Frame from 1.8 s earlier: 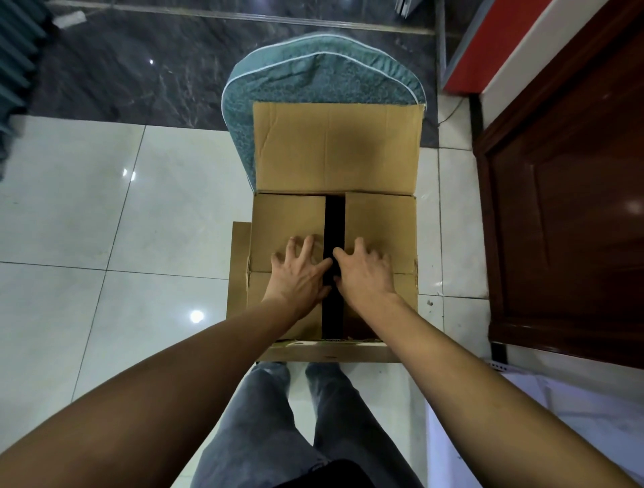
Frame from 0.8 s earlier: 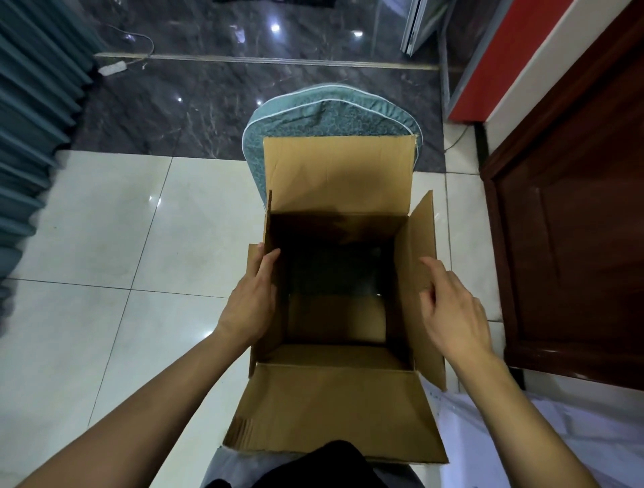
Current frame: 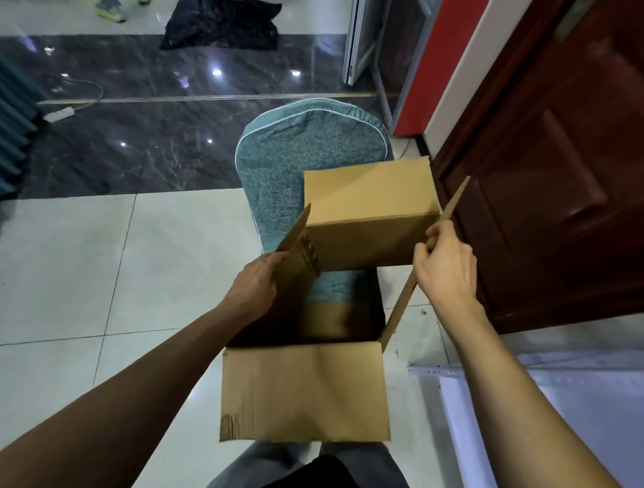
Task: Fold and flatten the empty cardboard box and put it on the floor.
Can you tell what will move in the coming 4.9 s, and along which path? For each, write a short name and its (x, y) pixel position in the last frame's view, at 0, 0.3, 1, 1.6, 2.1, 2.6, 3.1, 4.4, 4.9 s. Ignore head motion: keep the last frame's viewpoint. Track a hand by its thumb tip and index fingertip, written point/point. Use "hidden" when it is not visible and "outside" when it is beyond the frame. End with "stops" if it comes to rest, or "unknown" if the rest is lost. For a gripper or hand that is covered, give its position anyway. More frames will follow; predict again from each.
brown cardboard box: (337, 297) (331, 313) (351, 307) (356, 299) (386, 278) (380, 247) (364, 249) (358, 248) (353, 248)
left hand: (267, 275)/(286, 250) (273, 275)/(297, 266) (309, 302)/(322, 266) (317, 269)/(323, 253) (342, 246)/(338, 248) (341, 232)/(332, 212) (316, 254)/(307, 227) (300, 290)/(276, 265) (293, 305)/(273, 310)
right hand: (427, 243)/(429, 233) (453, 251)/(458, 248) (464, 234)/(456, 239) (421, 257)/(450, 241) (443, 215)/(479, 208) (429, 180)/(459, 175) (412, 188)/(435, 186) (349, 260)/(370, 237) (350, 261)/(367, 240)

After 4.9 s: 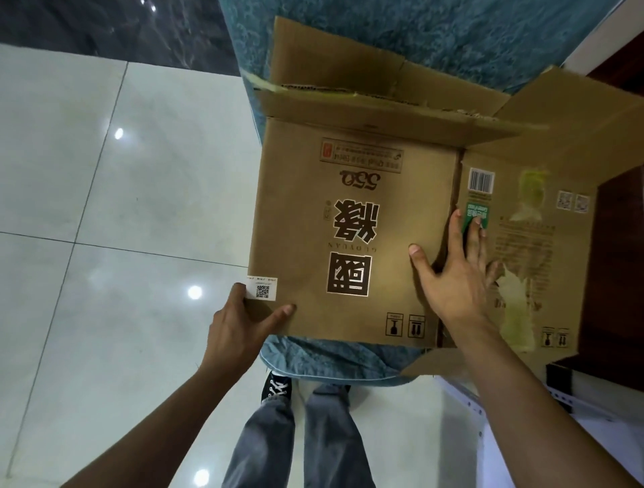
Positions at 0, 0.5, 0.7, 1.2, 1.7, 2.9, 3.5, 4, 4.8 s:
brown cardboard box: (433, 226) (393, 260) (373, 266) (365, 296) (366, 297) (363, 292) (333, 286) (327, 288) (363, 357)
left hand: (292, 307)/(257, 304) (263, 311)/(229, 312) (250, 318)/(222, 319) (297, 361)/(289, 307) (321, 359)/(313, 307) (310, 357)/(279, 306) (264, 345)/(212, 315) (251, 361)/(196, 325) (172, 357)/(148, 289)
right hand: (417, 245)/(462, 212) (378, 268)/(416, 231) (341, 305)/(372, 259) (339, 317)/(366, 270) (372, 305)/(409, 263) (323, 279)/(326, 235) (258, 277)/(215, 247) (246, 287)/(214, 248) (278, 244)/(272, 179)

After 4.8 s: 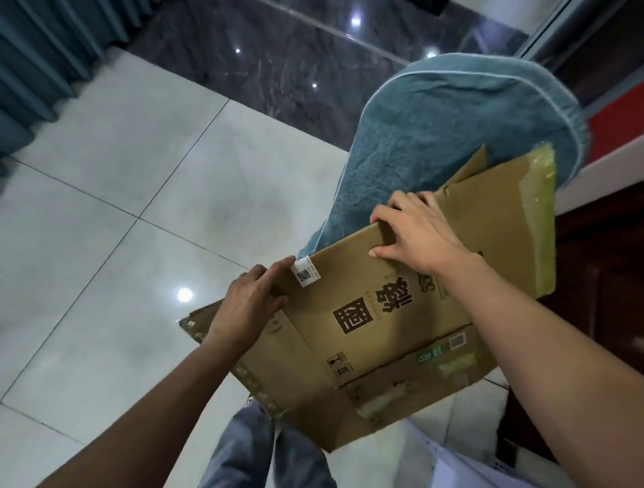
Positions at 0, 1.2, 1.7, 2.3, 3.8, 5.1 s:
brown cardboard box: (397, 322) outside outside outside hidden hidden
left hand: (288, 300)/(292, 259) (614, 283)/outside outside outside unknown
right hand: (369, 255)/(374, 224) outside outside unknown

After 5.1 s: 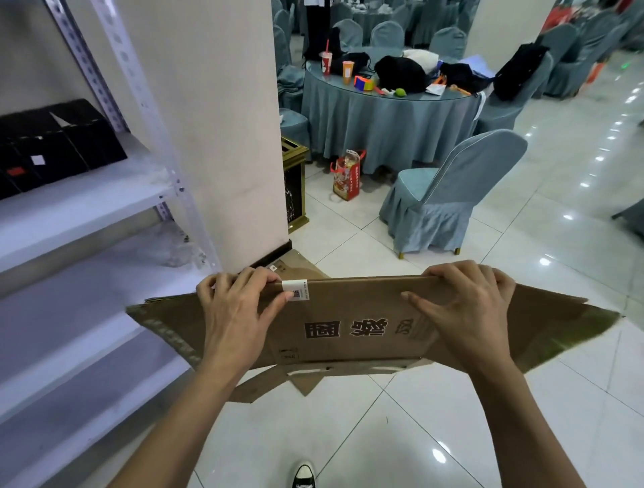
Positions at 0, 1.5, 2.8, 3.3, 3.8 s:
brown cardboard box: (357, 337) (398, 242) (349, 261) (346, 252) (339, 248)
left hand: (289, 289)/(277, 282) (351, 231)/(342, 231) (335, 274)/(332, 279) (320, 249)/(314, 251) (305, 239)/(297, 242)
right hand: (407, 292)/(426, 276) (412, 208)/(419, 200) (367, 247)/(373, 244) (353, 231)/(359, 226) (337, 222)/(342, 216)

